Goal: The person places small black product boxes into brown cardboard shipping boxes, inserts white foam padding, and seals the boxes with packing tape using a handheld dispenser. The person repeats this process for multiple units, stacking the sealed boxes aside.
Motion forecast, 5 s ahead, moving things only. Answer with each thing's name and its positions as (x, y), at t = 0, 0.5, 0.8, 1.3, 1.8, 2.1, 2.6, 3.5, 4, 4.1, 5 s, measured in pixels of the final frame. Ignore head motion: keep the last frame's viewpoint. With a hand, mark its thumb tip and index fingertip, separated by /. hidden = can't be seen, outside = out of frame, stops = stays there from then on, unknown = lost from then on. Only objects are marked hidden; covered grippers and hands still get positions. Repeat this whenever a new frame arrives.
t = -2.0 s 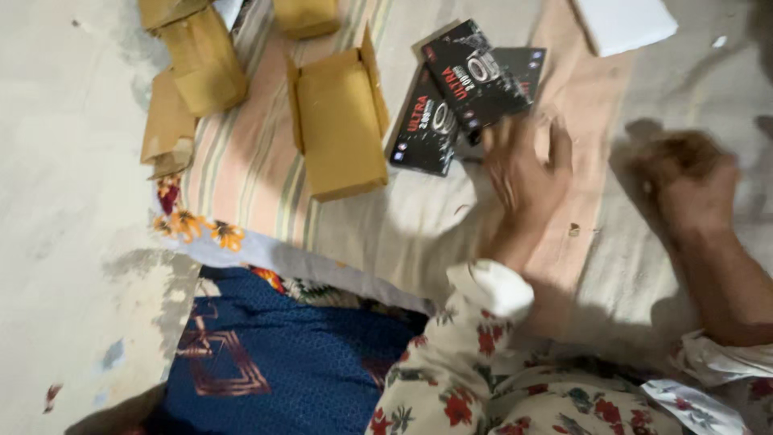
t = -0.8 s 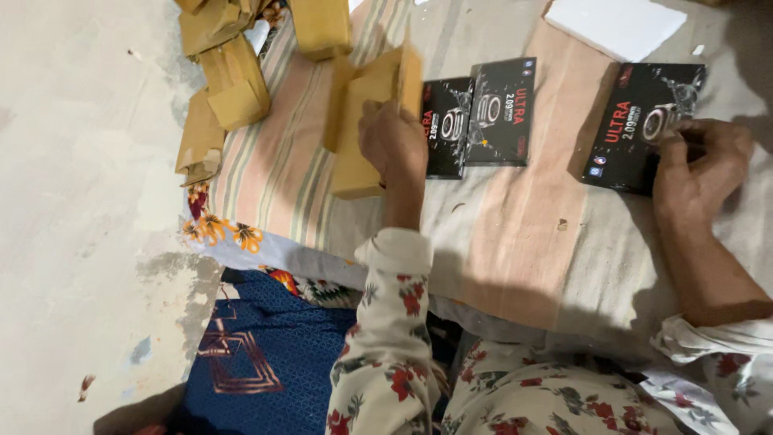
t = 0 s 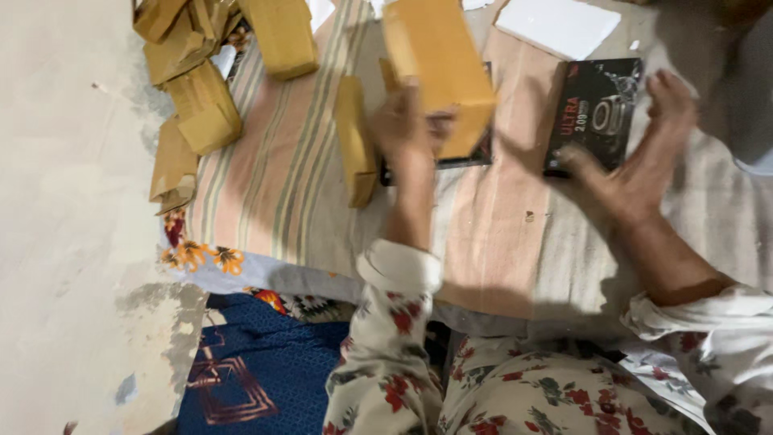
black ULTRA product box: (594, 116) (594, 116) (594, 116) (594, 116) (594, 116) (588, 109) outside (563, 140) (580, 123) (611, 113) hidden
brown cardboard shipping box with flaps: (440, 73) (603, 133) (578, 144) (565, 146) (524, 152) (398, 142) (531, 127) (597, 110) (597, 111) (602, 108) (618, 118)
left hand: (415, 83)/(432, 99) (561, 132)/(555, 118) (544, 182)/(525, 113) (493, 161)/(497, 99) (429, 185)/(437, 133) (333, 211)/(315, 155) (439, 153)/(443, 106) (503, 108)/(521, 83) (512, 103)/(504, 84) (530, 135)/(529, 106) (606, 139)/(569, 89)
right hand: (572, 155)/(656, 95) (660, 134)/(685, 106) (609, 149)/(698, 94) (631, 157)/(672, 103) (622, 157)/(615, 88) (540, 136)/(601, 70) outside (593, 167)/(556, 109) (613, 127)/(608, 82) (645, 124)/(698, 64) (673, 110)/(726, 60)

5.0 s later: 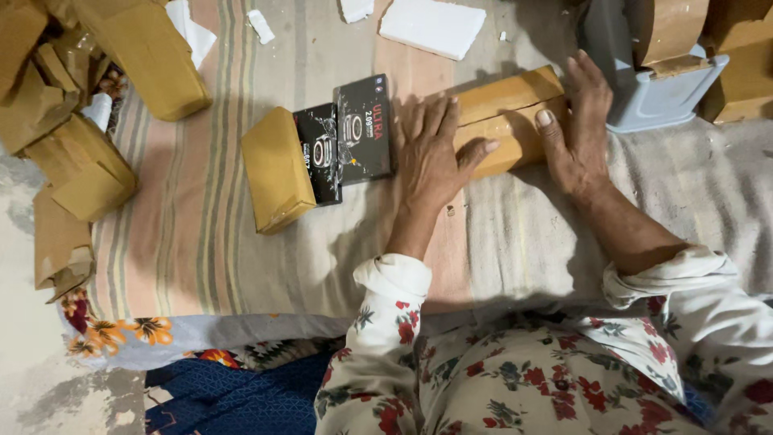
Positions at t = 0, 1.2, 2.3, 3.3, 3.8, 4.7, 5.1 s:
brown cardboard shipping box with flaps: (501, 123) (478, 122) stops
brown packing tape roll: (667, 29) (667, 29) (667, 29) (639, 3) (654, 8) (649, 3) (655, 6)
strip of brown tape: hidden hidden hidden (656, 68) (659, 75) (674, 90) (683, 92)
left hand: (495, 144)/(455, 103) (601, 32)/(578, 51) (640, 37)/(605, 72) (635, 25)/(628, 30) (646, 18)/(637, 26) (656, 40)/(640, 48) (655, 46)/(618, 50)
right hand: (540, 112)/(569, 64) (703, 156)/(685, 144) (668, 160)/(670, 151) (702, 58)/(705, 52) (677, 75)/(684, 83) (703, 109)/(706, 129) (701, 117)/(694, 136)

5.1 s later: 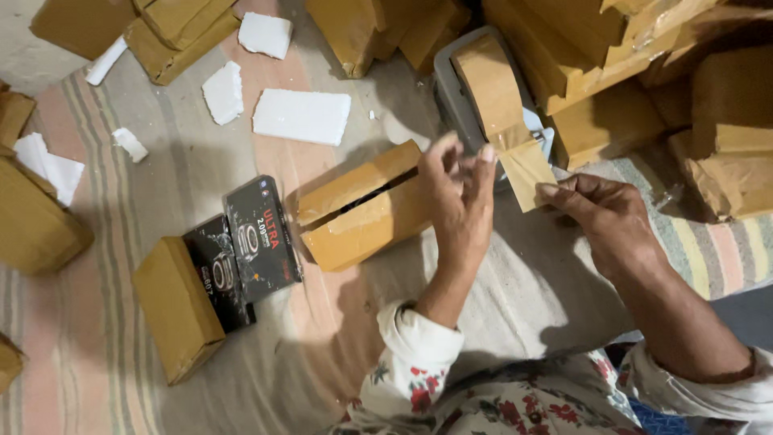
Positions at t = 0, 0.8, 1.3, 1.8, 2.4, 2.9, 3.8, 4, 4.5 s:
brown cardboard shipping box with flaps: (366, 205) (366, 205) (366, 205) (366, 205) (366, 205) (368, 200) (371, 209) (369, 206) (395, 192)
strip of brown tape: (528, 173) (525, 177) (531, 175) (526, 172) (423, 251) (362, 194) hidden hidden hidden
left hand: (488, 152)/(463, 147) (527, 154)/(526, 159) (523, 159)/(526, 158) (531, 165)/(528, 171) (400, 244)/(394, 226) (337, 208)/(332, 201) (350, 212)/(290, 205) (342, 214)/(291, 205) (319, 203)/(301, 183)
right hand: (548, 191)/(549, 207) (545, 189)/(540, 203) (556, 188)/(552, 204) (544, 200)/(539, 214) (451, 253)/(442, 231) (380, 177)/(380, 170) (368, 221)/(357, 188) (357, 247)/(354, 197) (363, 284)/(323, 208)

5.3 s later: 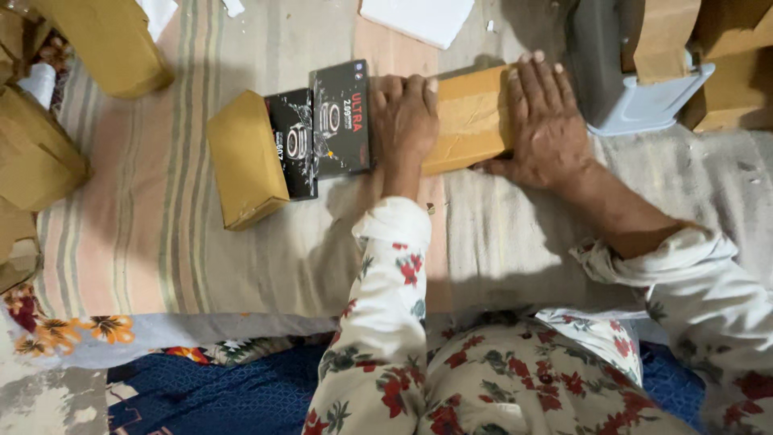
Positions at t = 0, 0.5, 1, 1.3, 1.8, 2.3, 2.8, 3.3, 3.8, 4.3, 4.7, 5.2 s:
brown cardboard shipping box with flaps: (473, 118) (483, 106) (483, 107) (480, 113) (467, 116) (473, 96) (455, 103) (473, 117) (461, 121) (468, 105) (475, 93) (466, 114)
left hand: (435, 86)/(424, 80) (471, 183)/(443, 72) (460, 169)/(449, 85) (446, 155)/(436, 104) (421, 98)/(380, 87) (387, 106)/(380, 88) (392, 106)/(378, 83) (440, 75)/(434, 78) (431, 107)/(388, 62) (430, 155)/(401, 95) (435, 117)/(396, 94) (427, 104)/(399, 85)
right hand: (477, 172)/(509, 74) (491, 163)/(514, 57) (493, 165)/(508, 80) (510, 148)/(523, 89) (505, 70)/(528, 58) (391, 126)/(400, 77) (443, 72)/(460, 42) (455, 84)/(463, 76) (477, 160)/(505, 64) (512, 129)/(517, 61) (515, 103)/(553, 77) (488, 97)/(523, 59)

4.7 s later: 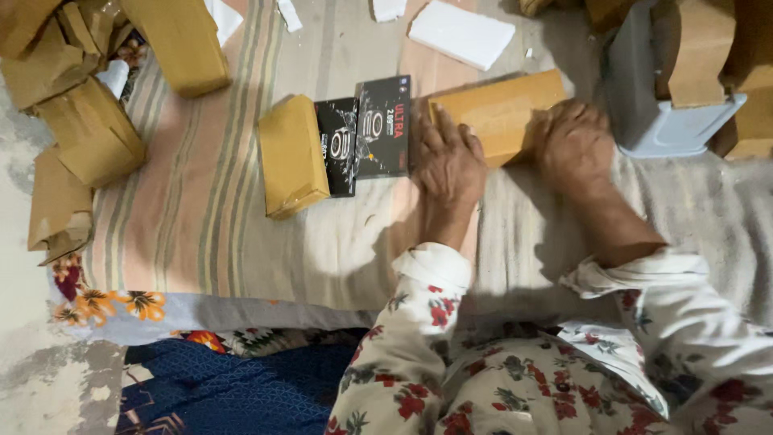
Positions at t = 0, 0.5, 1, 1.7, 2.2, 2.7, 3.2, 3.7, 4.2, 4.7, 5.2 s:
brown cardboard shipping box with flaps: (501, 116) (492, 135) (500, 141) (503, 146) stops
left hand: (466, 130)/(432, 109) (457, 122)/(432, 104) (483, 109)/(465, 103) (485, 98)/(474, 107) (481, 101)/(475, 112) (481, 99)/(474, 113) (481, 97)/(475, 112) (485, 98)/(475, 117) stops
right hand: (540, 123)/(576, 103) (515, 117)/(548, 86) (495, 117)/(536, 94) (493, 105)/(516, 112) (489, 111)/(504, 110) stops

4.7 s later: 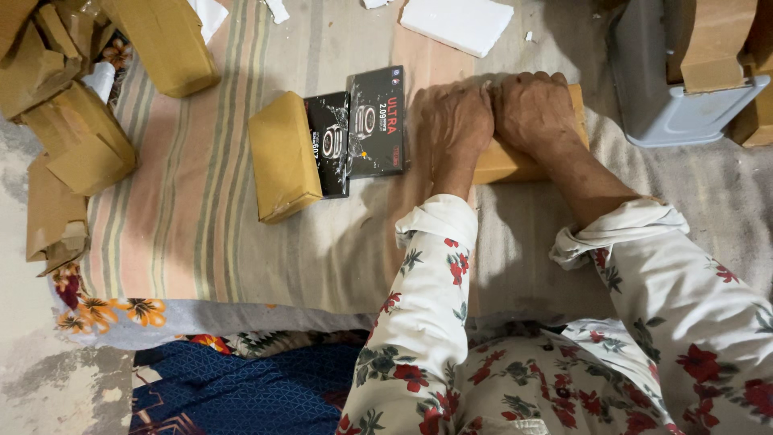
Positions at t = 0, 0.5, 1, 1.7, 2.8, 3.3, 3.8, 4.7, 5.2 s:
brown cardboard shipping box with flaps: (510, 135) (510, 136) (514, 143) (506, 142) (530, 170) outside hidden hidden hidden
left hand: (485, 85)/(477, 100) (486, 85)/(476, 104) (490, 90)/(476, 106) (470, 152)/(429, 143) (492, 155)/(463, 125) (488, 196)/(479, 182) (485, 205)/(474, 196) (481, 211)/(474, 198) (391, 188)/(376, 177)
right hand: (495, 95)/(516, 97) (495, 93)/(514, 96) (515, 105)/(540, 92) (534, 160)/(597, 92) (572, 241)/(562, 220) (607, 67)/(595, 62) outside (450, 91)/(445, 97) (467, 62)/(467, 68)

